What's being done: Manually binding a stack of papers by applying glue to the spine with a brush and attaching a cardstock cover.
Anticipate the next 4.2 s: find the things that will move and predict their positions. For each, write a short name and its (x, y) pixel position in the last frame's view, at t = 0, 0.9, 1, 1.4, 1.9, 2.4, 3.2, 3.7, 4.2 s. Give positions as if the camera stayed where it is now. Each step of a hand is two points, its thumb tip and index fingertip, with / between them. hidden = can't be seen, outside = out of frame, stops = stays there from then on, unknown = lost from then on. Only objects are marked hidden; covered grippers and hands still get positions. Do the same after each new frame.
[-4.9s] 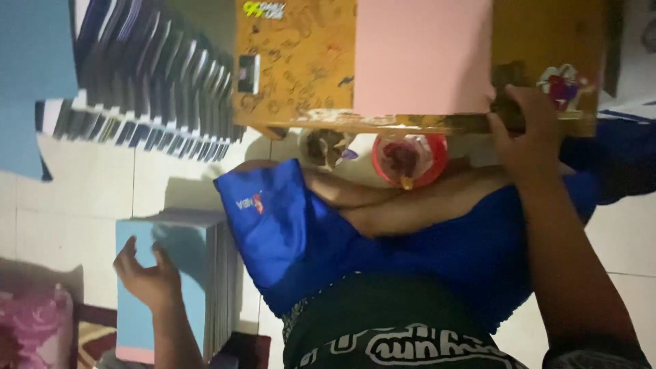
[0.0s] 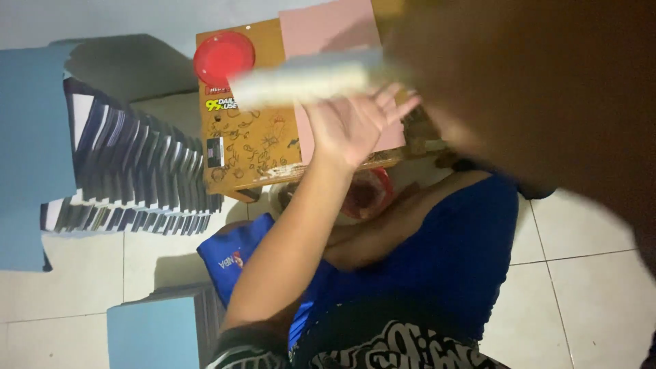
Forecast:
paper stack with blue cover: (308, 82) (346, 68) (343, 72) (337, 66) (337, 84) (337, 81) (337, 68) stops
left hand: (292, 78)/(369, 72) (285, 37)/(330, 39) (281, 39)/(325, 41) (260, 43)/(288, 54) (317, 160)/(303, 130) (309, 158)/(302, 134) (310, 144)/(299, 118) (309, 147)/(301, 127) (296, 139)/(298, 128)
right hand: (433, 80)/(408, 93) (353, 113)/(346, 105) (353, 113)/(345, 104) (352, 114)/(345, 115) (356, 157)/(348, 139) (382, 144)/(383, 126) (378, 135)/(382, 92) (380, 131)/(380, 94) (393, 109)/(391, 86)

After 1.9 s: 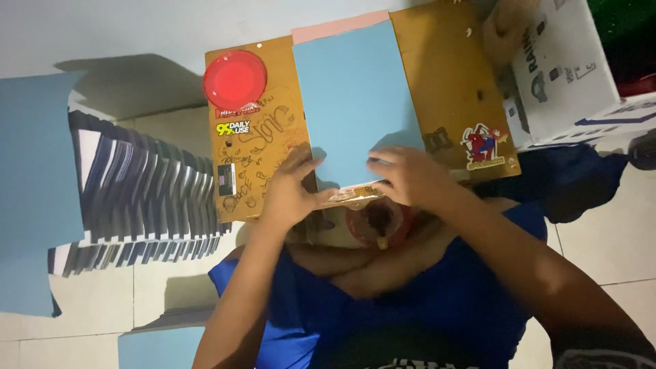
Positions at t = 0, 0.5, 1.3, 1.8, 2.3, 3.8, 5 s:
paper stack with blue cover: (358, 107) (357, 103) (357, 90) (357, 90) (356, 89) (359, 90) (362, 96)
pink cardstock sheet: (341, 24) (341, 24) (341, 24) (341, 24) (341, 24) (341, 24) (410, 167)
left hand: (337, 189)/(322, 157) (327, 185)/(320, 159) (328, 170)/(317, 143) (327, 172)/(319, 152) (313, 164)/(315, 153) (318, 165)/(316, 152) (397, 183)/(401, 168)
right hand: (376, 183)/(368, 165) (404, 169)/(405, 150) (401, 162)/(405, 115) (403, 157)/(403, 116) (418, 135)/(415, 108) (433, 166)/(429, 165) (444, 157)/(444, 153)

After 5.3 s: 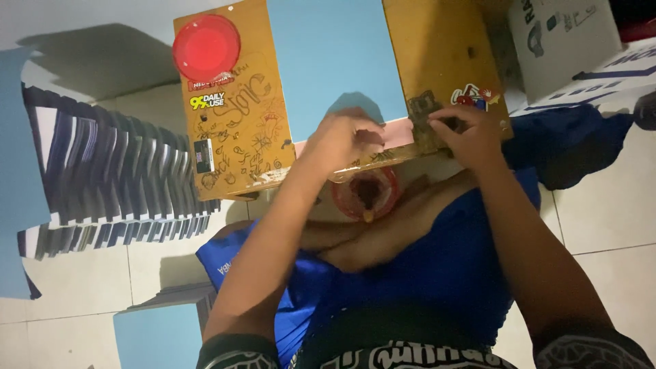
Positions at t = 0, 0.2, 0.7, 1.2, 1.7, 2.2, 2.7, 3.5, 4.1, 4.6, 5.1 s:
left hand: (378, 149)/(382, 139) (377, 140)/(381, 134) (377, 133)/(379, 130) (376, 143)/(383, 138) (378, 130)/(382, 128) (374, 126)/(376, 118) (373, 127)/(376, 120) (378, 147)/(385, 143) (380, 142)/(383, 135) (379, 143)/(382, 138) (379, 146)/(383, 144)
right hand: (432, 120)/(431, 116) (432, 119)/(432, 116) (433, 119)/(431, 117) (431, 118)/(429, 113) (430, 118)/(427, 114) (411, 116)/(408, 111) (415, 118)/(411, 112) (416, 122)/(413, 116) (415, 119)/(412, 117) (414, 119)/(412, 119) (419, 128)/(421, 131)

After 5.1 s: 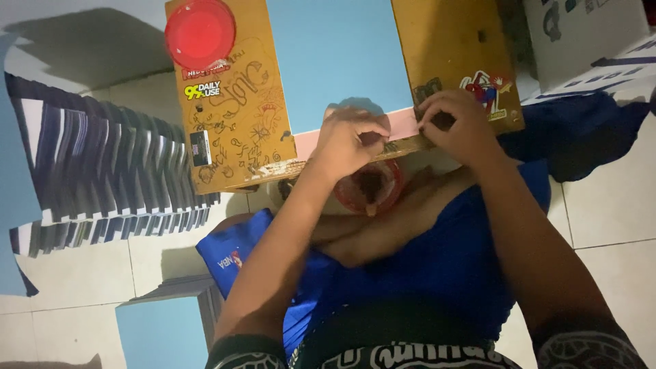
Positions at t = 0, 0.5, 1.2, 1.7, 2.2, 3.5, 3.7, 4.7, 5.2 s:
pink cardstock sheet: (401, 124) (356, 132) stops
glue brush with wooden handle: (371, 197) (371, 197) (371, 197) (371, 197) (368, 195) (431, 177) (398, 153) (343, 160) (355, 159)
left hand: (382, 138)/(386, 135) (385, 142)/(394, 141) (286, 133)/(288, 125) (292, 138)/(289, 125) (296, 134)/(291, 121) (284, 93)/(271, 64) (286, 90)/(272, 65) (294, 94)/(273, 68) (293, 94)/(273, 69)
right hand: (424, 119)/(426, 121) (554, 164)/(558, 160) (421, 92)/(417, 85) (417, 99)/(413, 94) (365, 217)/(364, 203) (431, 194)/(438, 172) (393, 166)/(402, 144) (351, 177)/(345, 168) (363, 175)/(355, 166)

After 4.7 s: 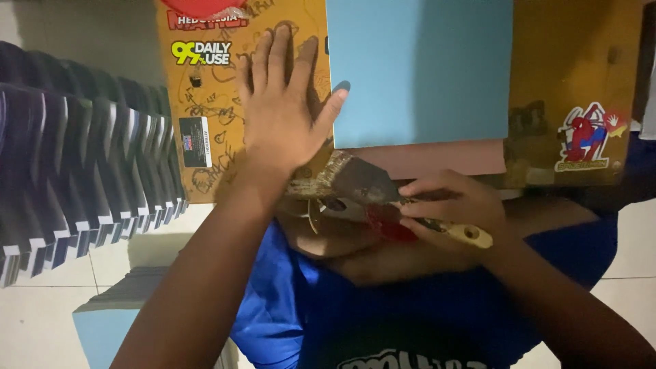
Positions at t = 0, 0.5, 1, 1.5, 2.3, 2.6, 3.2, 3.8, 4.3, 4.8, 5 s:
glue brush with wooden handle: (402, 199) (419, 201) (446, 198) (481, 193) (533, 196) (547, 193) (506, 217) (499, 239) (520, 256) (494, 227) (499, 244)
right hand: (404, 219)/(403, 210) (421, 219)/(417, 210) (448, 213)/(451, 200) (479, 206)/(485, 195) (523, 201)/(537, 198) (545, 212)/(554, 198) (516, 251)/(503, 224) (508, 266)/(494, 234) (524, 285)/(512, 248) (504, 263)/(490, 234) (508, 273)/(489, 241)

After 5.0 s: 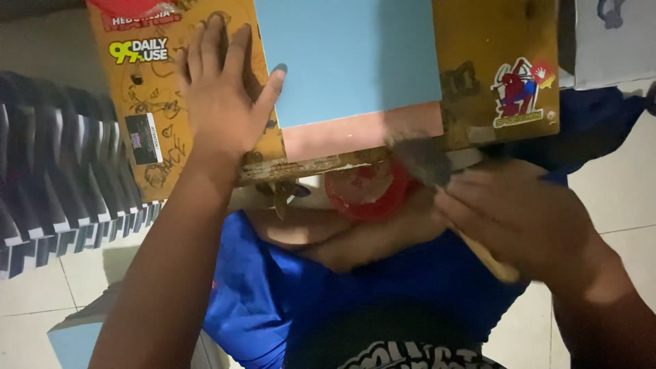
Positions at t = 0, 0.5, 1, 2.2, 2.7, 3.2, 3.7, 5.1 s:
glue brush with wooden handle: (447, 200) (424, 202) (397, 189) (367, 210) (355, 195) (348, 191) (348, 190) (380, 198)
left hand: (279, 71)/(246, 27) (279, 71)/(246, 28) (279, 69)/(247, 27) (281, 71)/(247, 28) (280, 70)/(247, 27) (280, 68)/(248, 26) (281, 67)/(251, 25) (336, 166)/(329, 92)
right hand: (462, 229)/(436, 198) (429, 230)/(413, 203) (418, 219)/(390, 202) (366, 239)/(354, 218) (361, 225)/(348, 208) (357, 224)/(345, 207) (355, 221)/(340, 198) (393, 181)/(390, 158)

